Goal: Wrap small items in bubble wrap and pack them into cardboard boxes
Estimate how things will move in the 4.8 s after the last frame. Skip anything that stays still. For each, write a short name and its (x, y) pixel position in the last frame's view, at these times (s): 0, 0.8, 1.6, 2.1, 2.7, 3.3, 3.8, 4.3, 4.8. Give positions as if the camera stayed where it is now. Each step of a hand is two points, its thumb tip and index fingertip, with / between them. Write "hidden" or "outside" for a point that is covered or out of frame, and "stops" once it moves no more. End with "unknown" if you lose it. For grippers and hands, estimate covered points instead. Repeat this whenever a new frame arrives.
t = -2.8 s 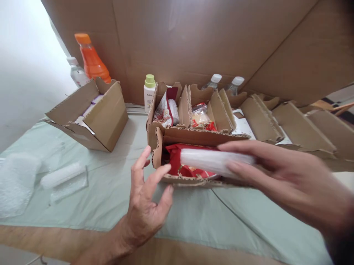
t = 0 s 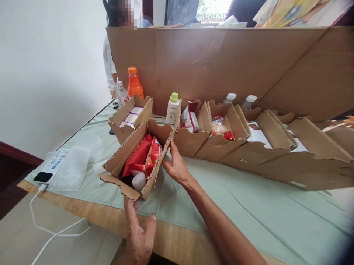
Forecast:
cardboard box with red snack bags: (141, 160) (161, 124) stops
cardboard box with white and purple packs: (132, 118) (132, 118) (122, 137) (184, 173) (217, 164) (217, 164) (218, 165) (208, 161) (208, 161)
long bubble wrap strip: (101, 169) (101, 169) (101, 169) (101, 169) (101, 169) (101, 169) (101, 169) (101, 169) (93, 167)
right hand: (162, 162)/(166, 139) (168, 168)/(164, 161) (130, 154)/(129, 157) (235, 185)/(228, 173) (219, 190)/(225, 190) (221, 191)/(228, 186) (219, 188)/(222, 187) unknown

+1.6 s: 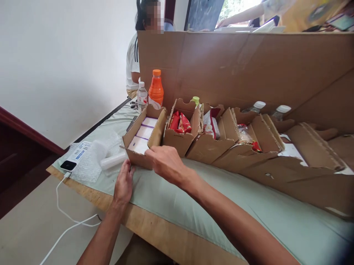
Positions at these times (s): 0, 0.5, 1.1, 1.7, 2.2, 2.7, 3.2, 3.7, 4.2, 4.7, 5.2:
cardboard box with white and purple packs: (144, 137) (206, 182) (242, 177) (242, 177) (243, 178) (232, 173) stops
long bubble wrap strip: (112, 162) (112, 162) (112, 162) (112, 162) (112, 162) (112, 162) (112, 163) (195, 218) outside (231, 235) (203, 222)
left hand: (129, 163)/(131, 157) (154, 185)/(146, 168) (201, 201)/(187, 170) (174, 168)/(164, 148) (172, 145)/(172, 133) (160, 194)/(164, 180) (161, 207)/(170, 200) (177, 227)/(179, 200) outside (189, 217)/(183, 212) (173, 212)/(162, 191)
right hand: (152, 156)/(150, 158) (267, 204)/(259, 189) (242, 205)/(246, 206) (244, 206)/(251, 202) (241, 202)/(243, 201) unknown

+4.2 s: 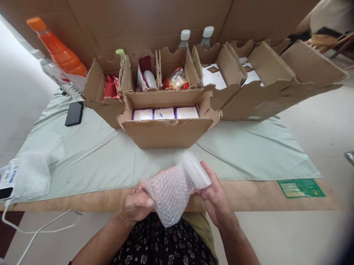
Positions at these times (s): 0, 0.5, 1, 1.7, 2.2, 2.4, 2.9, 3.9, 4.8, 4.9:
long bubble wrap strip: (174, 188) (175, 170) (152, 172) (158, 174) (155, 178) (164, 171) (163, 172) (163, 172) (174, 174) (166, 177)
left hand: (156, 198)/(172, 186) (135, 175)/(137, 173) (127, 177)/(122, 165) (120, 179)/(116, 164) (117, 180)/(110, 165) (121, 176)/(114, 159) (156, 180)/(152, 160) (154, 180)/(157, 164) (177, 198)/(178, 180) (166, 191)/(167, 175)
right hand: (205, 185)/(199, 161) (225, 171)/(228, 166) (175, 187)/(170, 175) (194, 173)/(198, 158) (195, 175)/(196, 173) (202, 168)/(207, 170) (171, 172)/(170, 156) (167, 175)/(166, 158) (208, 179)/(217, 169) (187, 184)/(197, 166)

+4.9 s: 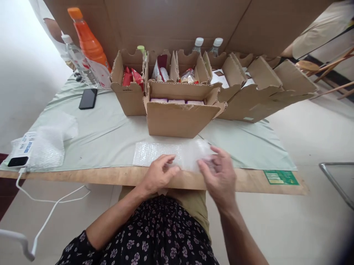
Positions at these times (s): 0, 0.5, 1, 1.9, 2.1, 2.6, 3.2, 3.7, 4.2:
long bubble wrap strip: (177, 155) (156, 153) (156, 153) (163, 154) (161, 162) (190, 88) (185, 99) stops
left hand: (177, 166)/(177, 156) (145, 153)/(143, 142) (153, 158)/(154, 145) (146, 160)/(151, 157) (146, 162)/(148, 165) (159, 82)/(160, 90) (160, 95)/(160, 101) (163, 85)/(161, 87) (169, 82)/(169, 86)
right hand: (196, 160)/(205, 147) (168, 161)/(164, 155) (159, 160)/(156, 148) (180, 150)/(174, 151) (182, 155)/(179, 149) (215, 88)/(214, 74) (205, 98)/(203, 98) (205, 94)/(205, 95) (218, 88)/(211, 93)

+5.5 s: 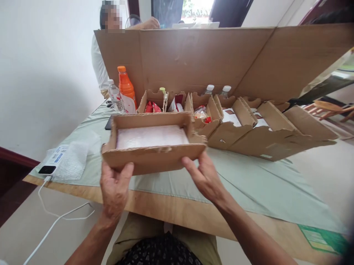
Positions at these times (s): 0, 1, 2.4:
cardboard box with white and purple packs: (154, 145) (127, 114) (129, 117)
left hand: (130, 159)/(111, 142) (140, 132)/(124, 124) (157, 181)/(158, 171)
right hand: (181, 154)/(181, 139) (145, 157)/(140, 149) (169, 235)/(165, 213)

